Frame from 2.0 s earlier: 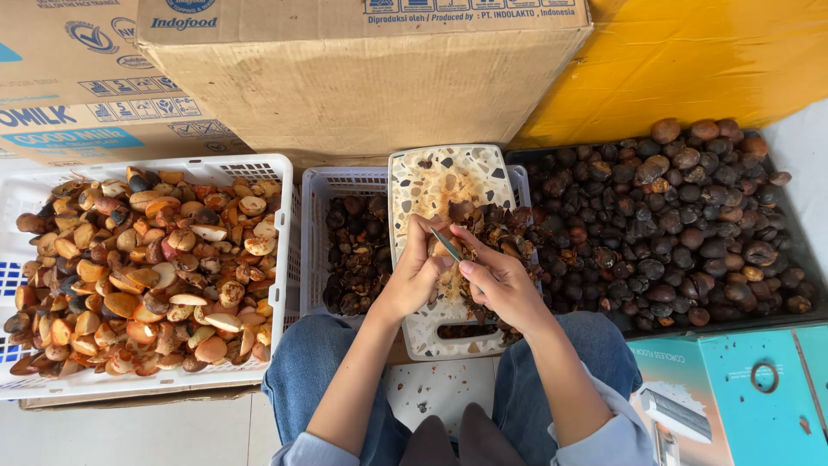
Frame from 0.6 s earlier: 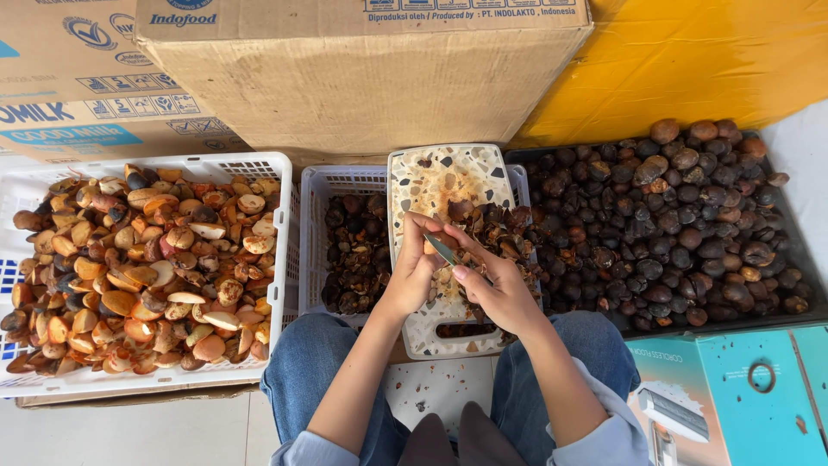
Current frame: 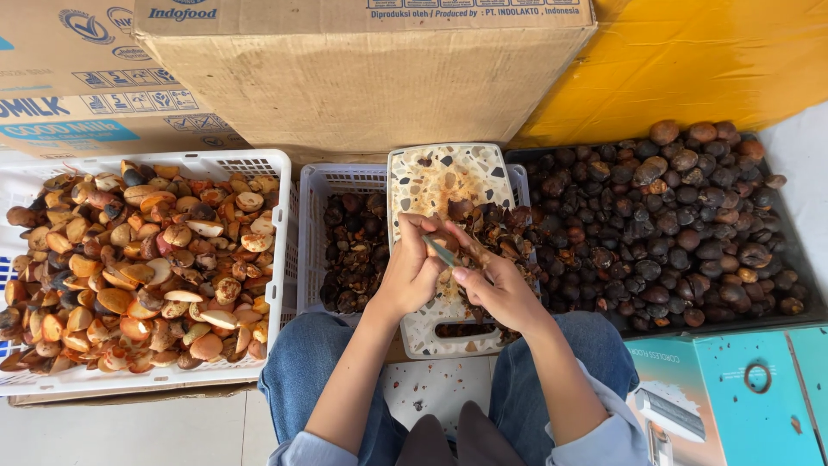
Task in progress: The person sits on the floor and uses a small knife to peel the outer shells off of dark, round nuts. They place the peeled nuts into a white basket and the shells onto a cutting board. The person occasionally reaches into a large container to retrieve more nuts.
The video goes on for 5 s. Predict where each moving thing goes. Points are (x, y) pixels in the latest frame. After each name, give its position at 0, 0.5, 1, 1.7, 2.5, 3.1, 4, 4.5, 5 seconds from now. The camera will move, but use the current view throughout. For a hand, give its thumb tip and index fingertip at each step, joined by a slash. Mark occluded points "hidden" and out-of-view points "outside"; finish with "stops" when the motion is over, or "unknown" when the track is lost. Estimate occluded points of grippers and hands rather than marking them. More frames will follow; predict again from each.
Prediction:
small teal paring knife: (452, 261) (451, 253) (464, 248) (457, 250) (466, 250) (460, 248) (467, 251) (467, 245) (465, 241)
partly peeled tan nut: (436, 246) (437, 245) (443, 250) (438, 237) (445, 230) stops
left hand: (445, 258)/(436, 231) (440, 261)/(432, 238) (446, 254)/(438, 234) (442, 245)/(430, 221) (453, 241)/(441, 207) (453, 235)/(444, 203) (461, 241)/(448, 207) (456, 239)/(449, 209) (461, 246)/(449, 217)
right hand: (457, 270)/(447, 228) (457, 261)/(449, 233) (468, 248)/(461, 284) (461, 260)/(452, 223) (465, 254)/(460, 214) stops

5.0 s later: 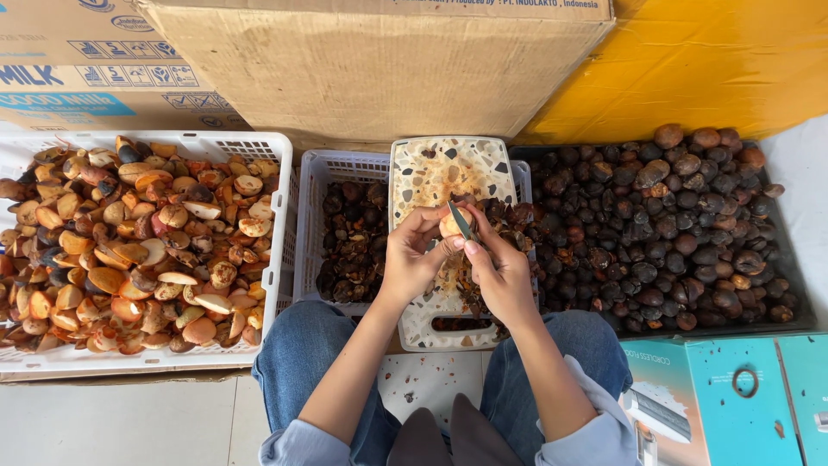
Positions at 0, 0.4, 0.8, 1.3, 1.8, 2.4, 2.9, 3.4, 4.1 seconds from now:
left hand: (464, 240)/(453, 211) (465, 240)/(451, 213) (459, 238)/(447, 208) (459, 236)/(456, 203) (458, 235)/(455, 204) (457, 235)/(455, 204) (437, 226)/(442, 199) (450, 231)/(447, 205) (449, 232)/(453, 201)

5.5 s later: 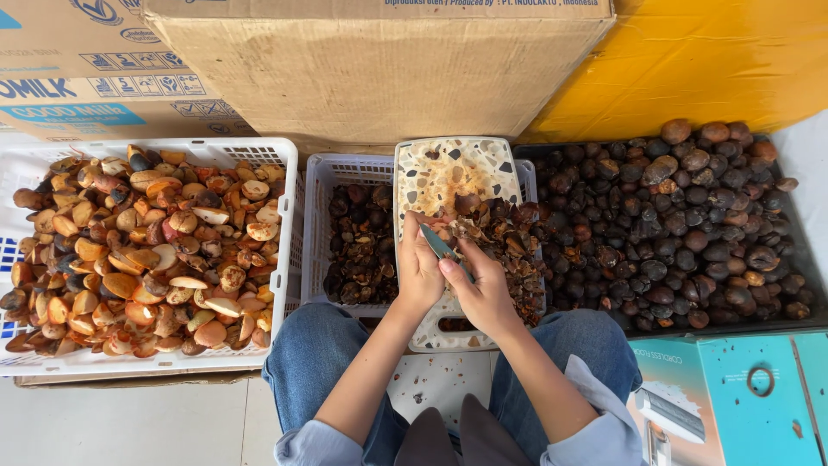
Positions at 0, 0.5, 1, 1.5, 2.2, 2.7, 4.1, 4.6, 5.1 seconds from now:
small teal paring knife: (448, 254) (458, 255) (459, 259) (447, 263) (452, 253) (455, 260) (465, 260) stops
partly peeled tan nut: (433, 238) (431, 231) (426, 233) (425, 234) (437, 239) (433, 233) (437, 239) (452, 242) (450, 240)
left hand: (417, 224)/(442, 226) (412, 213)/(430, 216) (407, 219)/(422, 221) (404, 218)/(414, 225) (423, 229)/(438, 231) (417, 216)/(428, 220) (425, 226)/(439, 224) (445, 235)/(456, 239) (450, 232)/(454, 228)
right hand: (443, 260)/(437, 238) (453, 281)/(455, 219) (461, 273)/(464, 268) (446, 273)/(460, 266) (453, 263)/(468, 258) (459, 273)/(468, 271) (466, 271)/(479, 266) (472, 271)/(483, 246) (473, 270)/(480, 223)

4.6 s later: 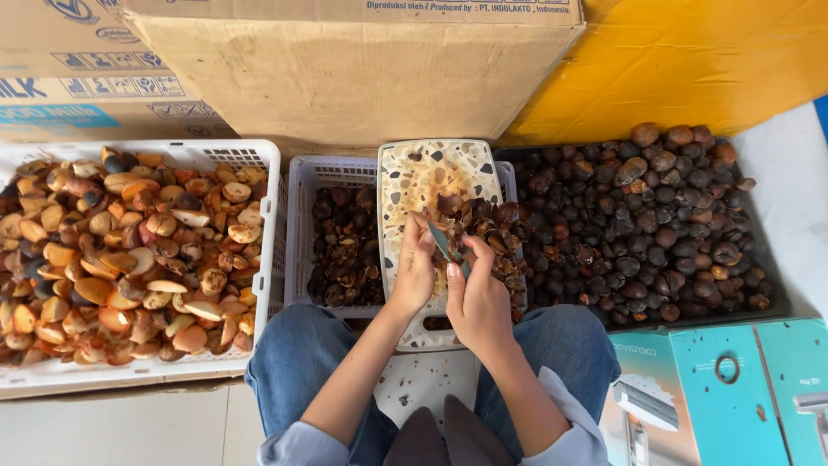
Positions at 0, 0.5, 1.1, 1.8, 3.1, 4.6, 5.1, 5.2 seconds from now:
left hand: (428, 231)/(438, 235) (432, 229)/(436, 225) (435, 241)/(442, 226) (437, 246)/(441, 232) (434, 240)/(435, 232) (414, 230)/(428, 238) (415, 238)/(428, 241) (410, 233)/(425, 238)
right hand: (454, 265)/(464, 241) (455, 264)/(461, 219) (459, 267)/(453, 230) (460, 263)/(449, 232) (449, 262)/(440, 233) (436, 267)/(433, 220) (449, 257)/(436, 233) (441, 265)/(432, 229)

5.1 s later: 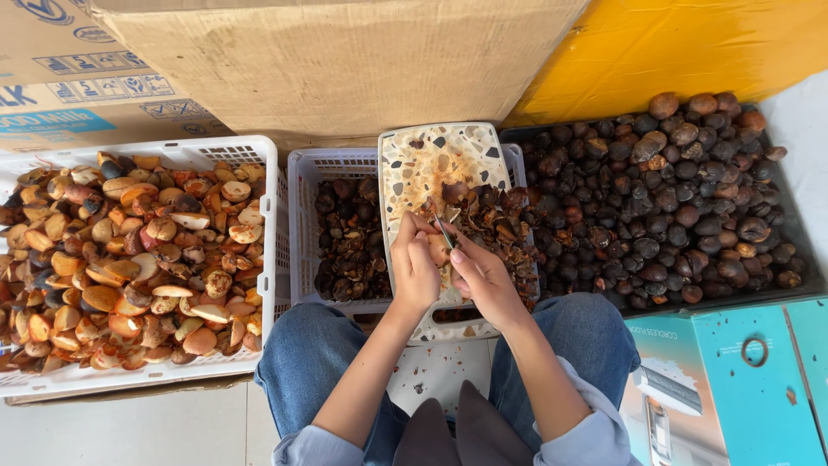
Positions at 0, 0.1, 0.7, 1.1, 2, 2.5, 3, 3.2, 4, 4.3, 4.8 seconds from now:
small teal paring knife: (450, 242) (445, 256) (441, 251) (445, 258) (445, 250) (461, 239) (465, 232) (456, 236) (463, 231) (461, 240) (475, 225)
partly peeled tan nut: (436, 247) (434, 242) (432, 240) (435, 240) (436, 236) (448, 243) (442, 214) (449, 216) (448, 226) (450, 222) (456, 230)
left hand: (418, 235)/(433, 237) (413, 229)/(429, 233) (417, 225)/(430, 237) (421, 225)/(435, 236) (413, 218)/(421, 220) (437, 230)/(446, 230) (432, 209)/(439, 193) (444, 219)/(442, 196) (446, 230)/(446, 212) (448, 226)/(449, 205) (460, 237)/(460, 214)
right hand: (455, 253)/(441, 228) (447, 263)/(436, 225) (440, 259)/(434, 232) (446, 264)/(436, 224) (449, 258)/(442, 224) (461, 246)/(447, 229) (469, 242)/(470, 213) (463, 250)/(471, 210) (473, 246)/(470, 211) (468, 253)/(468, 209) (476, 242)/(473, 209)

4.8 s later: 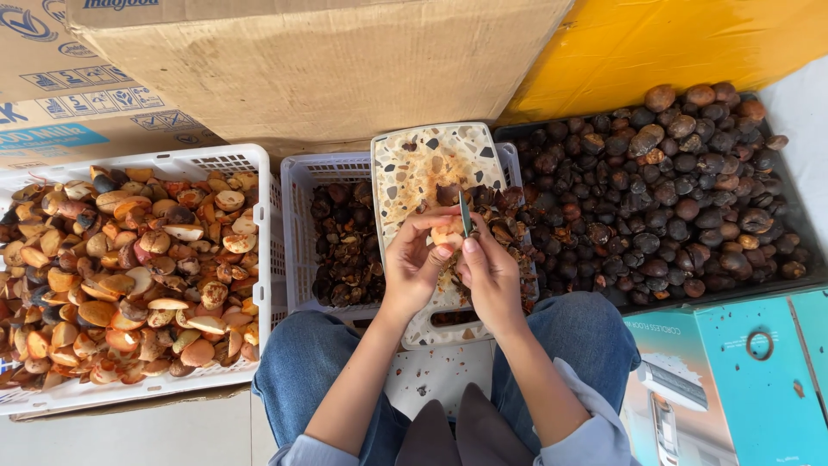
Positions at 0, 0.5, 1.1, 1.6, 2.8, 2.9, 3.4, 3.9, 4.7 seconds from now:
small teal paring knife: (467, 228) (454, 244) (460, 238) (458, 241) (462, 257) (469, 255) (436, 300) (440, 320) (453, 280)
partly peeled tan nut: (446, 234) (445, 226) (443, 234) (438, 230) (420, 232) (415, 243) (408, 286) (426, 293) (434, 267)
left hand: (450, 241)/(449, 218) (447, 237)/(445, 213) (450, 243)/(447, 226) (427, 231)/(447, 208) (413, 216)/(415, 225) (416, 230)/(409, 233) (393, 268)/(406, 269) (408, 278)/(432, 289) (424, 260)/(445, 265)
right hand: (468, 245)/(464, 211) (457, 254)/(462, 207) (460, 246)/(457, 209) (460, 251)/(454, 209) (457, 261)/(473, 226) (467, 269)/(467, 233) (448, 312)/(438, 281) (442, 326)/(436, 285) (458, 290)/(447, 256)

